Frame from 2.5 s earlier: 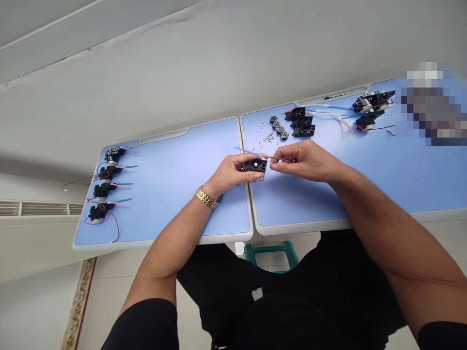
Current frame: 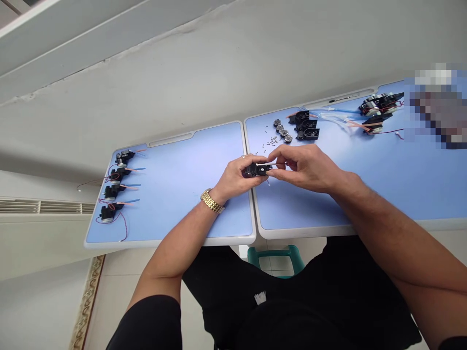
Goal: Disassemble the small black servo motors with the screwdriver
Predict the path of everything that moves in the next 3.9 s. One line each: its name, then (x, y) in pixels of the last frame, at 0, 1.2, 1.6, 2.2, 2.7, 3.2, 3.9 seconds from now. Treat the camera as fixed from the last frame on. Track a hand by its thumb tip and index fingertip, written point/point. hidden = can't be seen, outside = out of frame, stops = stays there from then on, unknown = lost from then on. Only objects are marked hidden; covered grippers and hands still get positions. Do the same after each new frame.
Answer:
screwdriver: (287, 164) (296, 153) (295, 154) (293, 157) (292, 161) stops
right hand: (270, 171)/(269, 167) (288, 145)/(298, 155) (286, 147)/(297, 157) (284, 152)/(295, 162) (280, 161)/(293, 169) (279, 163)/(293, 172) (282, 156)/(293, 167)

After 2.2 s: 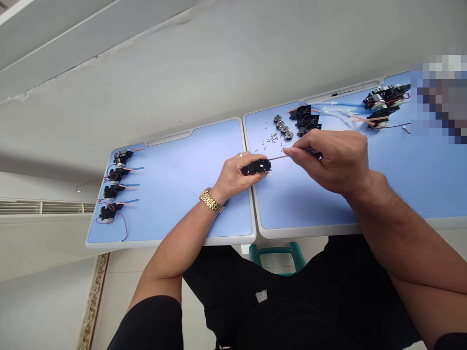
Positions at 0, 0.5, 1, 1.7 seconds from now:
right hand: (284, 149)/(296, 160) (279, 159)/(293, 167) (279, 162)/(294, 170) (282, 154)/(294, 165)

